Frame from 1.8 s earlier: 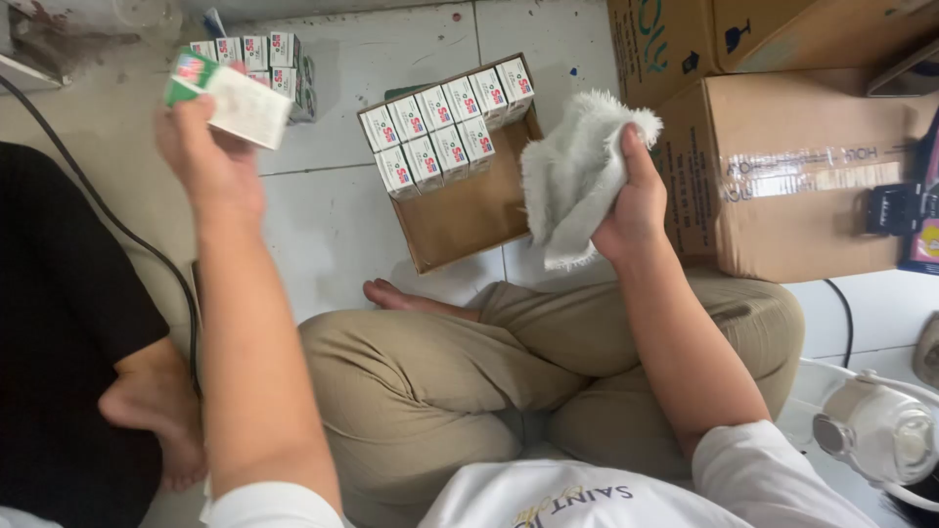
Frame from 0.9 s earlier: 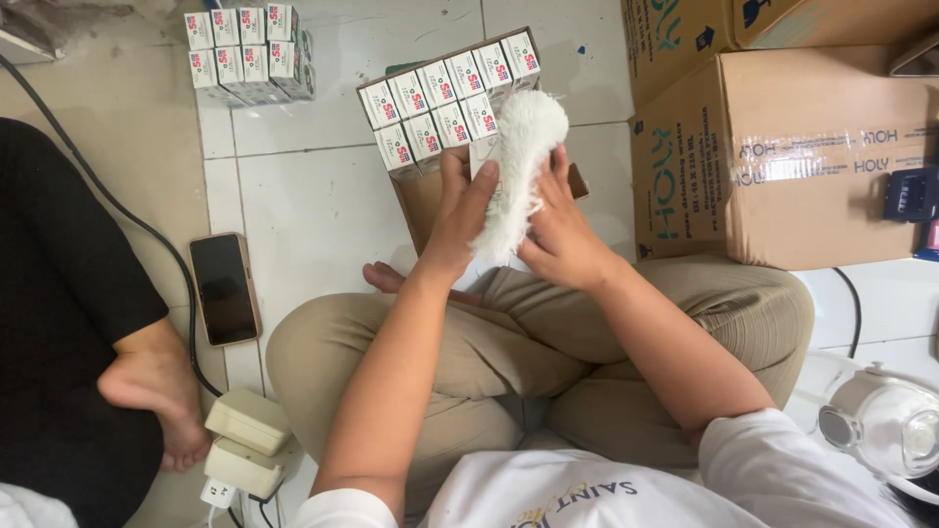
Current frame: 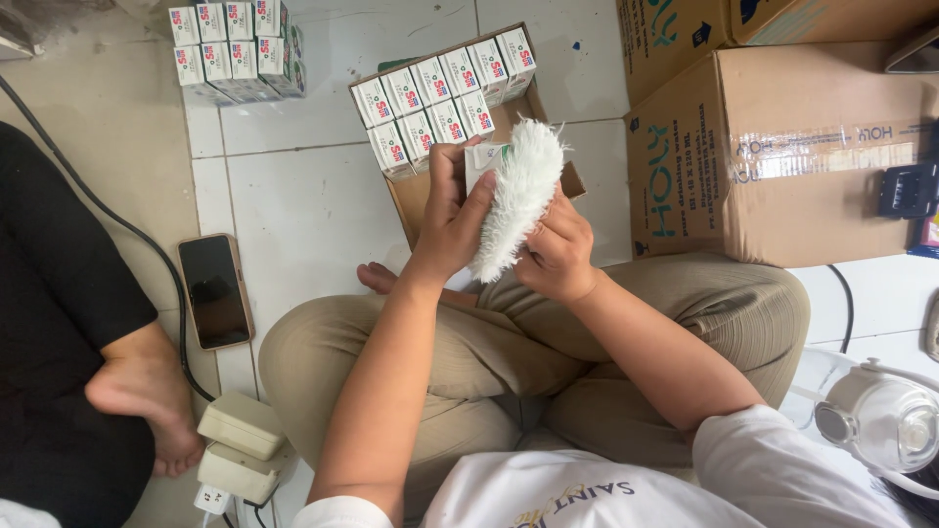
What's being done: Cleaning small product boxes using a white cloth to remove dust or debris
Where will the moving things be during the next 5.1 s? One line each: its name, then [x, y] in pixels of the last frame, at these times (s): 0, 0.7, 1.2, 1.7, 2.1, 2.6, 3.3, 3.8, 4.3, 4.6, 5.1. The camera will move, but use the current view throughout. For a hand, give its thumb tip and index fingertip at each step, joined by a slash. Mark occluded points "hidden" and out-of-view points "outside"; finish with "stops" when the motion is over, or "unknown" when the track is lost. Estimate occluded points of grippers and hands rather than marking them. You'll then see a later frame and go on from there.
fluffy white cloth: [521, 194] [523, 188] [520, 180] [530, 182] [534, 181] [511, 199] [530, 171] [521, 186] [528, 174] [516, 191] [526, 172]
left hand: [495, 177]/[479, 168] [504, 179]/[489, 167] [506, 177]/[491, 166] [518, 180]/[508, 148] [511, 181]/[500, 164] [476, 167]/[474, 163] [500, 178]/[487, 148] [493, 171]/[480, 141] [501, 175]/[489, 147] [480, 168]/[474, 152] [495, 172]/[484, 142]
right hand: [507, 227]/[503, 226] [502, 225]/[501, 208] [498, 219]/[501, 189] [495, 218]/[522, 175] [491, 220]/[517, 178] [491, 225]/[502, 212] [495, 212]/[513, 182] [487, 222]/[505, 191] [494, 223]/[510, 183] [489, 234]/[495, 206] [497, 220]/[504, 168]

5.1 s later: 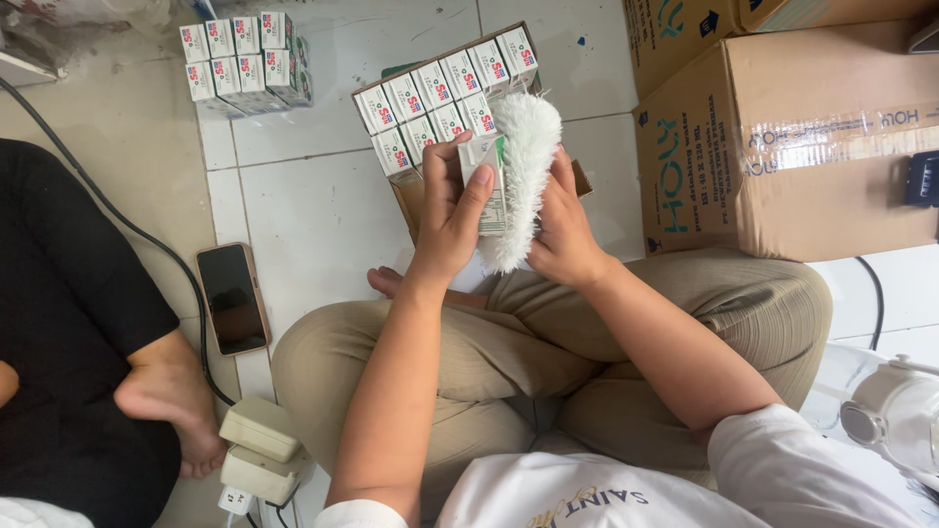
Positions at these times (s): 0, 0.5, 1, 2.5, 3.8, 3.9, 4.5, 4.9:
small green and white carton: [486, 179] [466, 163] [477, 163] [473, 167] [489, 184] [491, 182] [497, 177] [461, 172]
fluffy white cloth: [524, 173] [511, 189] [515, 177] [516, 178] [522, 177] [522, 175] [526, 181] [505, 188]
left hand: [489, 174]/[478, 145] [472, 170]/[470, 145] [483, 174]/[475, 152] [479, 174]/[468, 150] [498, 175]/[486, 166] [502, 174]/[487, 162] [502, 171]/[488, 141] [463, 164]/[446, 137]
right hand: [497, 222]/[502, 170] [498, 223]/[498, 205] [490, 218]/[500, 187] [511, 219]/[511, 209] [510, 246]/[495, 181] [511, 238]/[500, 175] [506, 228]/[504, 187] [509, 245]/[482, 231]

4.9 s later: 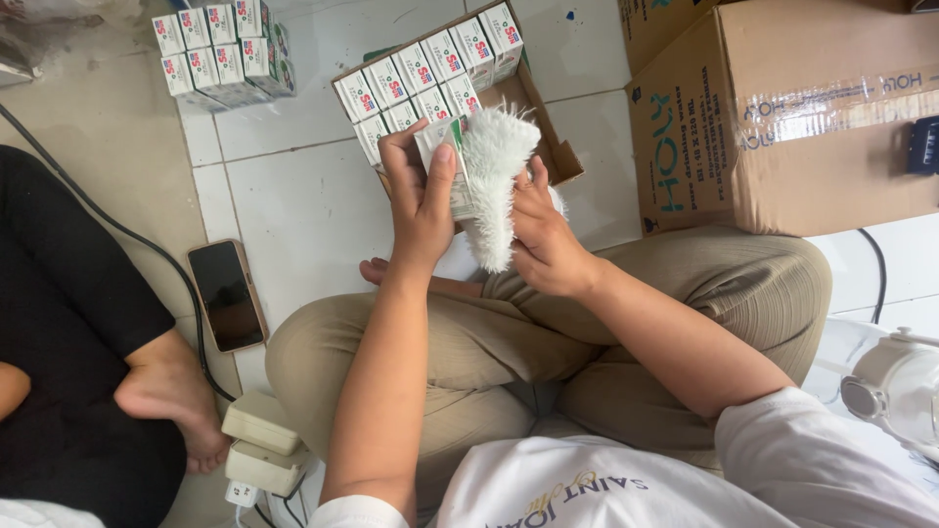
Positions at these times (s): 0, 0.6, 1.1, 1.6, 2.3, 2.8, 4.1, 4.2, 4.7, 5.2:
small green and white carton: [448, 161] [460, 171] [454, 168] [455, 167] [451, 154] [439, 151] [476, 168] stops
fluffy white cloth: [496, 176] [501, 166] [542, 154] [544, 175] [498, 234] [508, 226] [546, 156] [551, 153] [544, 159] [511, 183]
left hand: [449, 153]/[431, 126] [458, 163]/[447, 134] [417, 154]/[424, 144] [415, 159]/[429, 130] [426, 157]/[408, 128] [413, 153]/[392, 118] [458, 154]/[452, 123] [457, 151]/[446, 115] [457, 150]/[450, 111] [458, 155]/[455, 119]
right hand: [502, 234]/[474, 221] [519, 216]/[484, 203] [538, 171]/[526, 150] [547, 167]/[535, 136] [525, 215]/[502, 238] [531, 202]/[501, 222] [557, 153]/[550, 139] [554, 152]/[548, 136] [618, 129]/[549, 102] [510, 192]/[485, 185]

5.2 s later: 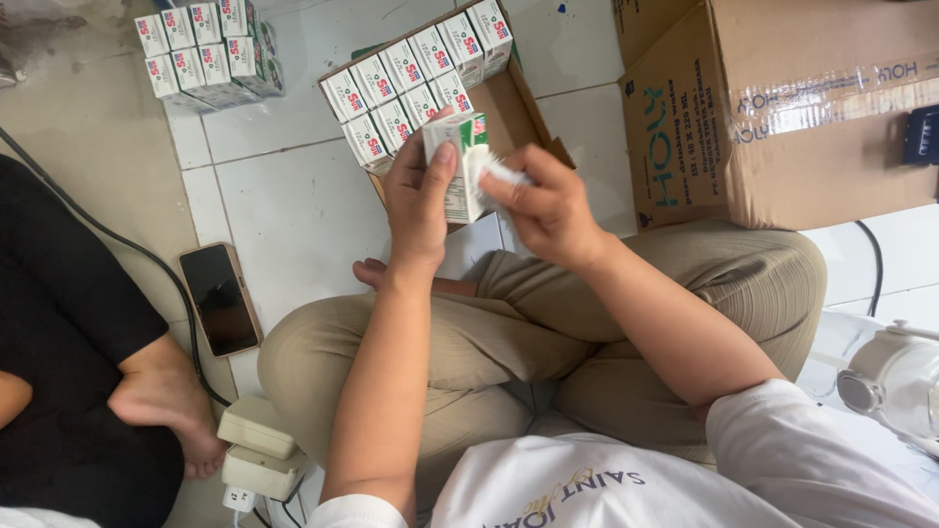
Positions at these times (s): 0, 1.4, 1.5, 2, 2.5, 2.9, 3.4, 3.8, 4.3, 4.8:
small green and white carton: [461, 167] [443, 172] [438, 168] [391, 167] [327, 151] [357, 140] [444, 168] [440, 165] [448, 168] [453, 165]
fluffy white cloth: [503, 179] [521, 172] [521, 168] [504, 177] [478, 154] [510, 160] [554, 147] [501, 212] [513, 194] [508, 191]
left hand: [449, 152]/[445, 116] [399, 143]/[437, 147] [390, 141]/[435, 142] [347, 147]/[427, 103] [301, 143]/[339, 94] [325, 133]/[364, 100] [396, 148]/[428, 136] [407, 140]/[431, 117] [425, 145]/[444, 115] [455, 147]/[446, 112]
right hand: [502, 189]/[477, 182] [523, 135]/[521, 145] [529, 135]/[523, 138] [536, 122]/[509, 109] [538, 143]/[528, 149] [585, 112]/[536, 111] [561, 147]/[581, 141] [499, 220]/[495, 233] [517, 194]/[510, 213] [507, 193]/[493, 216]

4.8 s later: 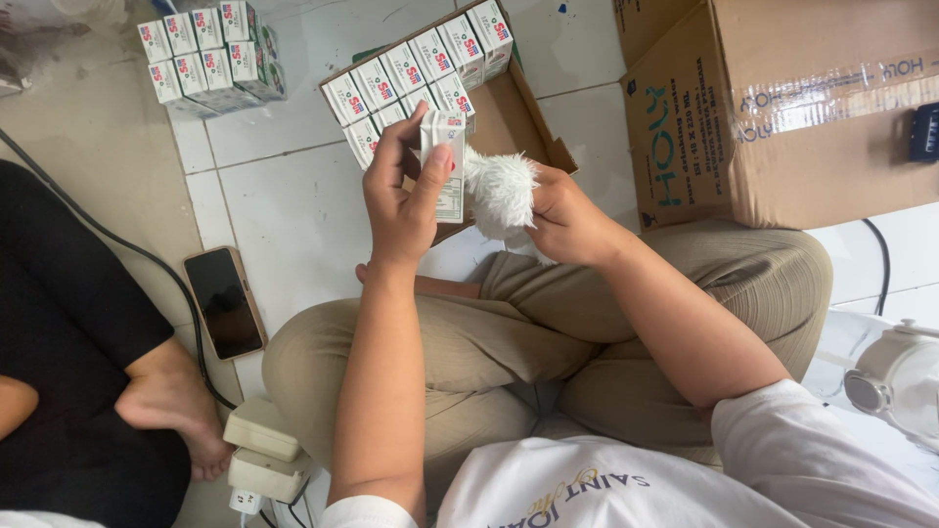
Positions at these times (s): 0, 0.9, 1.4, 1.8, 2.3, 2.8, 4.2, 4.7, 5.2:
small green and white carton: [445, 167] [457, 176] [457, 179] [456, 174] [463, 176] [417, 140] [443, 159] [453, 164] [448, 164]
fluffy white cloth: [500, 192] [503, 177] [511, 154] [535, 172] [520, 152] [490, 201] [496, 178] [491, 185] [484, 195]
left hand: [446, 150]/[436, 114] [459, 157]/[469, 146] [430, 148]/[455, 141] [415, 150]/[439, 141] [433, 146]/[466, 125] [363, 128]/[398, 105] [412, 133]/[438, 128] [424, 139]/[445, 148] [419, 139]/[443, 157]
right hand: [499, 195]/[486, 217] [500, 185]/[488, 192] [519, 179]/[531, 204] [541, 159]/[565, 198] [536, 154]/[535, 180] [512, 203]/[510, 227] [528, 187]/[538, 211] [507, 201]/[513, 217] [503, 211]/[512, 229]

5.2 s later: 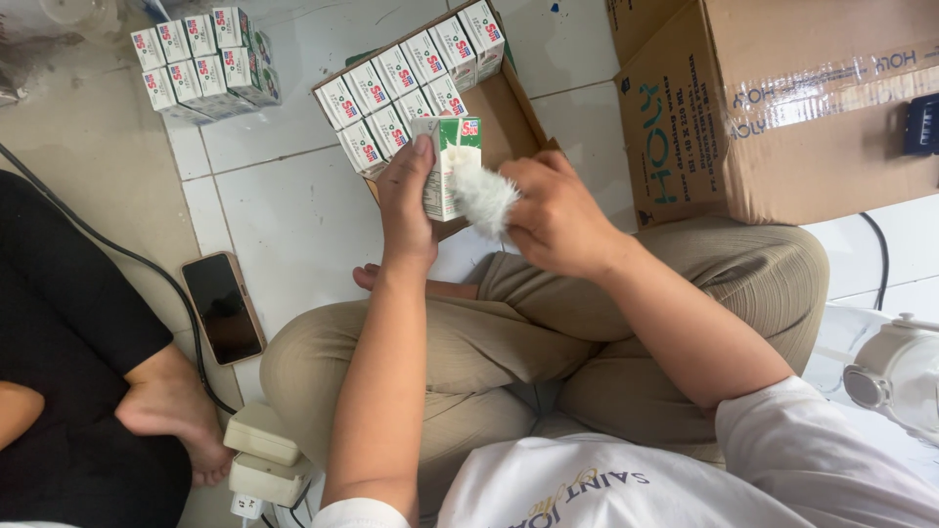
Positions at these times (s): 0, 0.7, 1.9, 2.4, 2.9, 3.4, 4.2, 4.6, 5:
small green and white carton: [449, 167] [442, 155] [464, 173] [463, 168] [472, 169] [487, 146] [421, 172] [441, 187] [446, 193]
fluffy white cloth: [486, 198] [497, 192] [528, 171] [547, 154] [513, 199] [522, 194] [525, 197] [491, 209] [474, 202]
left hand: [420, 142]/[444, 160] [406, 148]/[428, 128] [451, 165]/[456, 118] [444, 174]/[431, 105] [488, 207]/[439, 147] [467, 178]/[448, 138] [380, 166]/[409, 157] [407, 179]/[424, 168] [413, 177]/[423, 173]
right hand: [505, 214]/[513, 232] [520, 216]/[528, 221] [493, 191]/[520, 182] [478, 202]/[535, 168] [530, 153]/[517, 163] [520, 160]/[517, 150] [497, 222]/[497, 217] [469, 238]/[479, 236] [499, 213]/[498, 228]

